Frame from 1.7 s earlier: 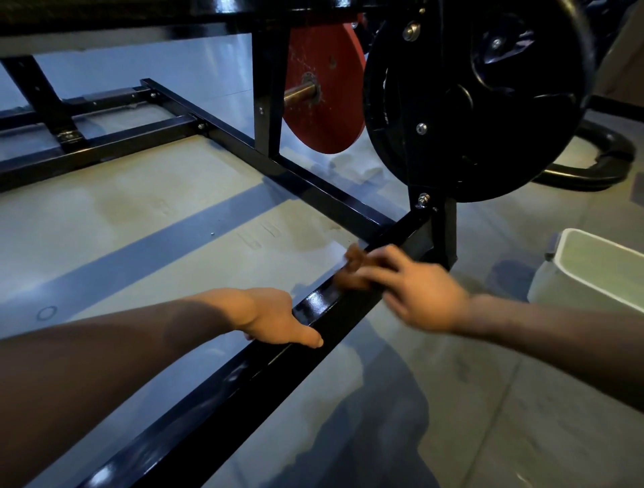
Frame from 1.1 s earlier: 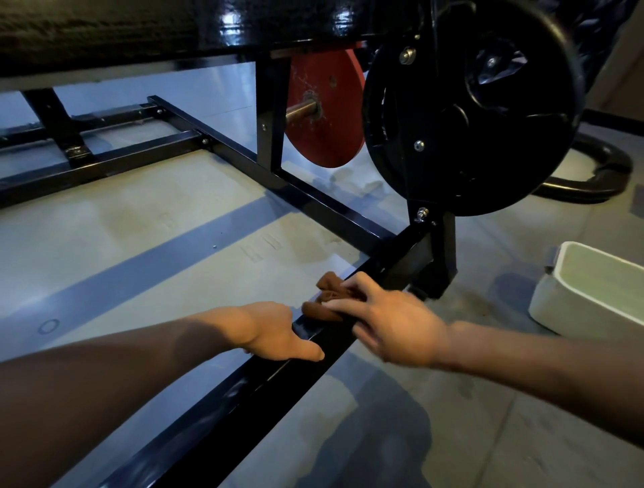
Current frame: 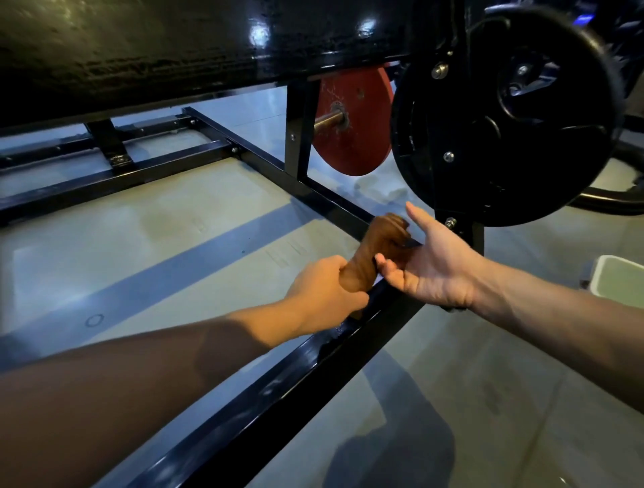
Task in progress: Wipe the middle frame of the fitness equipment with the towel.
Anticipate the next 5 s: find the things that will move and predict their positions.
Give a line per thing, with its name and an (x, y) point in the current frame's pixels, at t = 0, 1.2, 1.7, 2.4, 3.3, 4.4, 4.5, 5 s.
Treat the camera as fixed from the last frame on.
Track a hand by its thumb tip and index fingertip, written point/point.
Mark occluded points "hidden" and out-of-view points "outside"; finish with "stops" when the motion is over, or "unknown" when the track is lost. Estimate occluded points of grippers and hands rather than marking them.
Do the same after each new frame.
brown towel: (374, 253) (412, 244) (427, 237) (440, 230) (346, 304) (384, 272) (388, 274) (369, 282)
left hand: (366, 295)/(354, 284) (358, 358)/(339, 346) (364, 351)/(352, 341) (376, 326)/(349, 324) (355, 359)/(342, 339) (375, 326)/(342, 329) (375, 329)/(342, 330) (375, 330)/(339, 325)
right hand: (398, 206)/(373, 237) (420, 251)/(420, 238) (440, 245)/(431, 231) (460, 231)/(446, 216) (359, 328)/(339, 304) (398, 285)/(386, 277) (407, 285)/(392, 276) (374, 296)/(367, 285)

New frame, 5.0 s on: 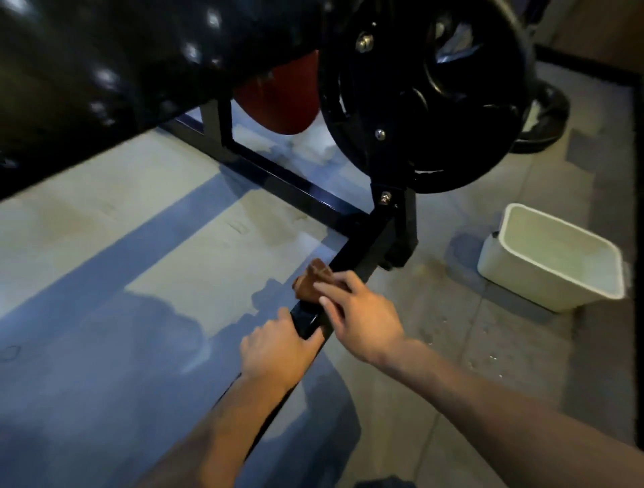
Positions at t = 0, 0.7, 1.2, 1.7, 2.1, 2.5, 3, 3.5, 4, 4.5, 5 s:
brown towel: (314, 282) (253, 363) (298, 308) (246, 358) (192, 414) (289, 313) (184, 449) outside (256, 348) (295, 306) (214, 411)
left hand: (325, 324)/(290, 322) outside outside outside outside outside outside outside outside outside outside
right hand: (320, 297)/(312, 283) (263, 384)/(259, 356) (306, 321)/(303, 302) (257, 375)/(250, 350) (187, 442)/(204, 426) (293, 329)/(295, 312) (196, 458)/(189, 435) outside (260, 372)/(265, 358) (305, 318)/(303, 301) (233, 423)/(219, 402)

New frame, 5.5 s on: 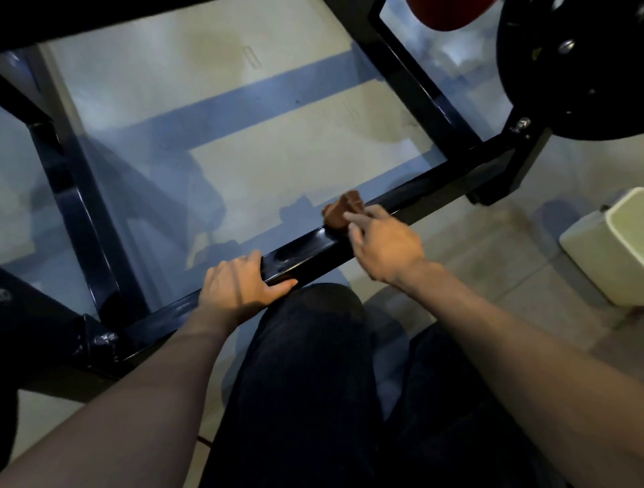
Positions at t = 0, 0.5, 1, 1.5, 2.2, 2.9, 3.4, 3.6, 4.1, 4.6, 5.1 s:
brown towel: (343, 212) (380, 240) (360, 193) (399, 175) (437, 158) (420, 169) (406, 190) (304, 233) (330, 223) (126, 331) (169, 307)
left hand: (295, 279)/(257, 273) (295, 278)/(257, 272) (295, 278)/(257, 271) (294, 276)/(256, 270) (295, 280)/(258, 273) (297, 281)/(256, 276) (296, 279)/(256, 271) (294, 281)/(257, 273) (94, 307)/(88, 279) (42, 324)/outside (73, 311)/(41, 304)
right hand: (352, 225)/(345, 214) (381, 230)/(364, 236) (376, 236)/(361, 196) (412, 196)/(399, 175) (444, 181)/(430, 160) (429, 197)/(414, 173) (415, 212)/(407, 190) (316, 260)/(305, 230) (337, 251)/(331, 220) (148, 384)/(117, 337) (185, 347)/(169, 311)

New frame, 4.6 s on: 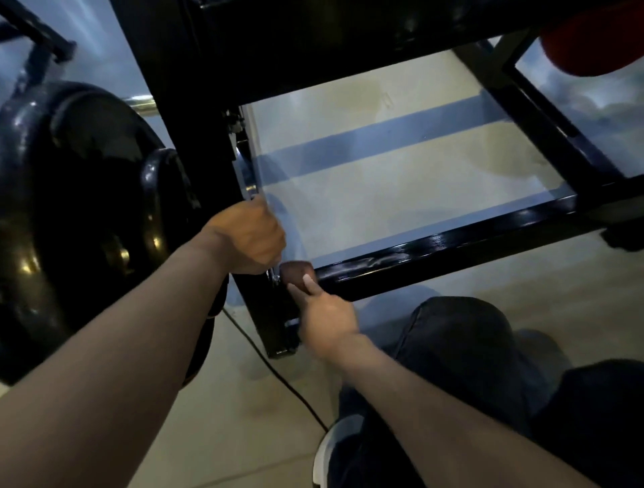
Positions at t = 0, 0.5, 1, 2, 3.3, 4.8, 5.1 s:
brown towel: (297, 274) (325, 265) (404, 247) (324, 267) (294, 270) (455, 228) (455, 224)
left hand: (260, 251)/(241, 245) (282, 244)/(264, 237) (280, 242)/(262, 238) (279, 242)/(262, 240) (279, 245)/(264, 239) (440, 202)/(448, 223) (421, 204)/(442, 209)
right hand: (304, 315)/(289, 277) (331, 297)/(322, 269) (404, 276)/(399, 251) (348, 294)/(327, 261) (292, 308)/(287, 273) (483, 213)/(450, 209) (504, 194)/(469, 206)

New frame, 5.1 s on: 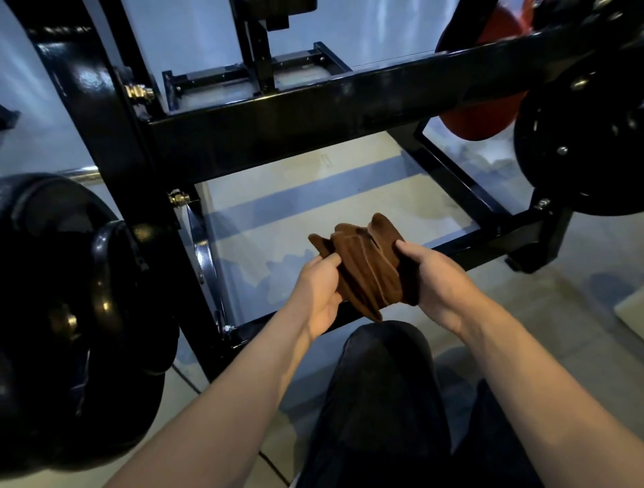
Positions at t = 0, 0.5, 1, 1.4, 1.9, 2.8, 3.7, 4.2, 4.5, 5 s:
brown towel: (368, 267) (399, 251) (360, 269) (354, 283) (285, 322) (250, 333) (244, 337) (396, 271) (308, 305) (344, 295)
left hand: (342, 252)/(359, 255) (329, 247)/(358, 260) (338, 234)/(371, 252) (355, 247)/(362, 264) (221, 263)/(201, 274) (225, 250)/(206, 263) (230, 248)/(215, 263) (229, 246)/(211, 262) (228, 245)/(208, 261) (314, 267)/(305, 280)
right hand: (396, 242)/(374, 252) (425, 215)/(402, 210) (375, 244)/(357, 246) (358, 263)/(348, 274) (297, 317)/(305, 309) (256, 373)/(251, 310) (235, 366)/(235, 305) (391, 302)/(396, 249) (315, 338)/(309, 284) (350, 320)/(342, 271)

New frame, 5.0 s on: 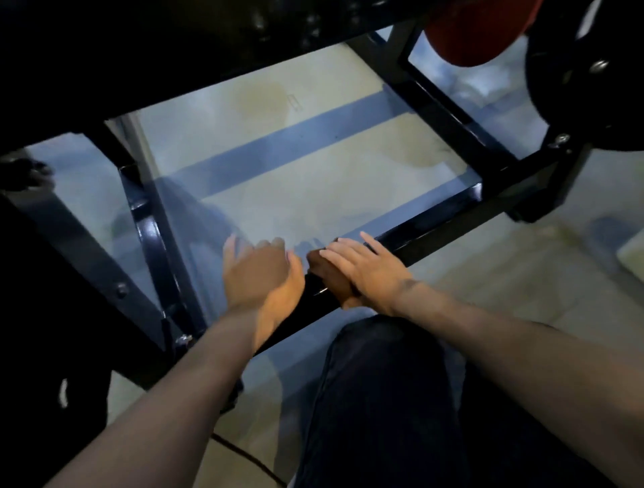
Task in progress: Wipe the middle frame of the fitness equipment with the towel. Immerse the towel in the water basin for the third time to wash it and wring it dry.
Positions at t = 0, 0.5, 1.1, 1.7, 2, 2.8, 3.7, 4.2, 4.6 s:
brown towel: (331, 275) (437, 210) (460, 203) (511, 174) (533, 161) outside outside outside outside
left hand: (289, 249)/(279, 265) (356, 229)/(355, 240) (407, 216)/(400, 221) (486, 174)/(467, 177) (560, 163)/(547, 166) outside outside outside outside
right hand: (341, 304)/(326, 245) (436, 248)/(440, 191) (468, 237)/(466, 181) (522, 205)/(525, 155) (534, 187)/(539, 142) outside outside outside outside

